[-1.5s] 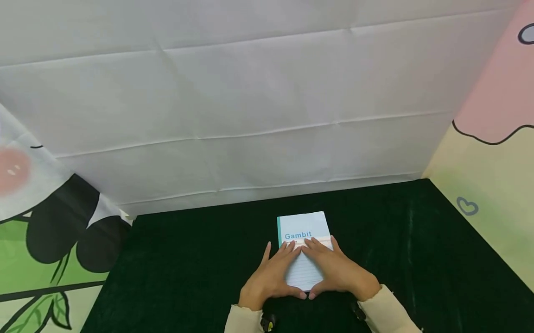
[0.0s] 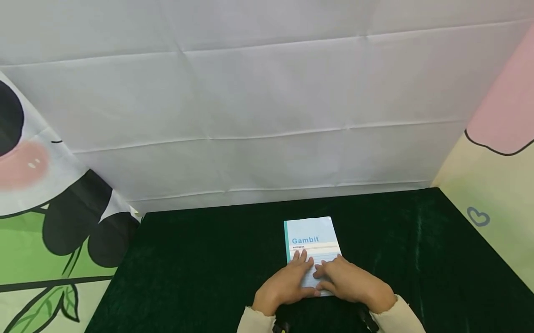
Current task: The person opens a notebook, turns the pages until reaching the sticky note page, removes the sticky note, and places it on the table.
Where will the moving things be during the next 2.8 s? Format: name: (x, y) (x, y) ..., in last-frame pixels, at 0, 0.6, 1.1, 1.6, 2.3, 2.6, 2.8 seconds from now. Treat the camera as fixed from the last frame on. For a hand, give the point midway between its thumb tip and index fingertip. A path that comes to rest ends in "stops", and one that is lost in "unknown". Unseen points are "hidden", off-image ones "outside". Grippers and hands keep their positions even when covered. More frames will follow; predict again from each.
right hand: (306, 283) (312, 278) (318, 274) (321, 277) (318, 274) (316, 267) (317, 268)

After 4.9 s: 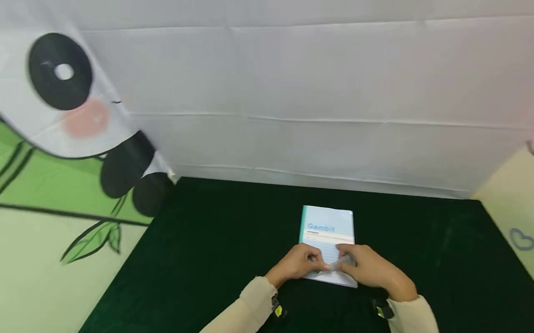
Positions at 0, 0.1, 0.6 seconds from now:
left hand: (318, 268) (314, 266) (328, 259)

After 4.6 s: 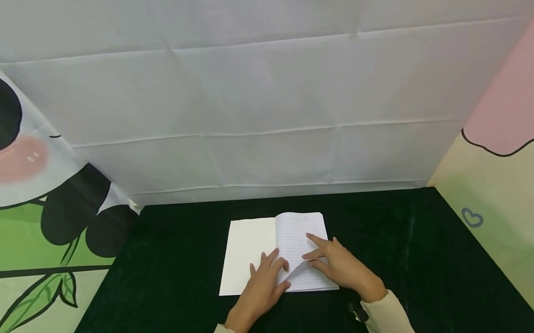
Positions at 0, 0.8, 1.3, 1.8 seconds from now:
left hand: (282, 277) (253, 255) (223, 261) (219, 277)
right hand: (299, 260) (296, 274) (297, 274) (303, 280)

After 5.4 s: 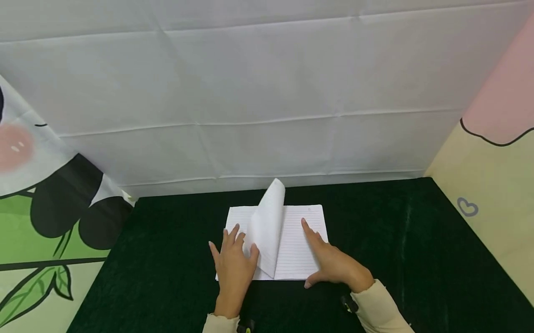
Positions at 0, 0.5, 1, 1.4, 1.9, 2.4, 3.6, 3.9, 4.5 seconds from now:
left hand: (242, 241) (225, 256) (225, 261) (264, 273) (281, 273) (276, 272) (220, 262) (224, 263) (278, 273)
right hand: (296, 249) (300, 249) (300, 256) (299, 260) (303, 255) (297, 248) (300, 260) stops

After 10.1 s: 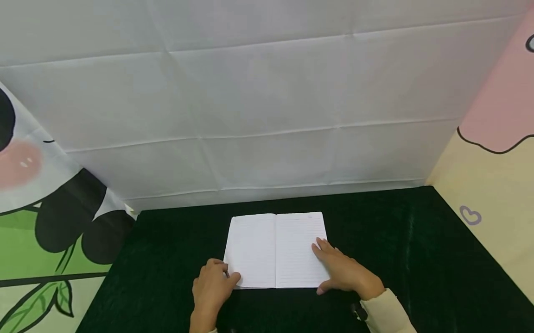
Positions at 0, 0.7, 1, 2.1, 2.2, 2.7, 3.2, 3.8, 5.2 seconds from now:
left hand: (226, 275) (233, 256) (239, 257) (281, 283) (280, 283) (276, 280) (262, 270) (223, 265) (254, 270)
right hand: (307, 268) (304, 270) (308, 274) (301, 259) (301, 258) (305, 241) (301, 256) (299, 258) unknown

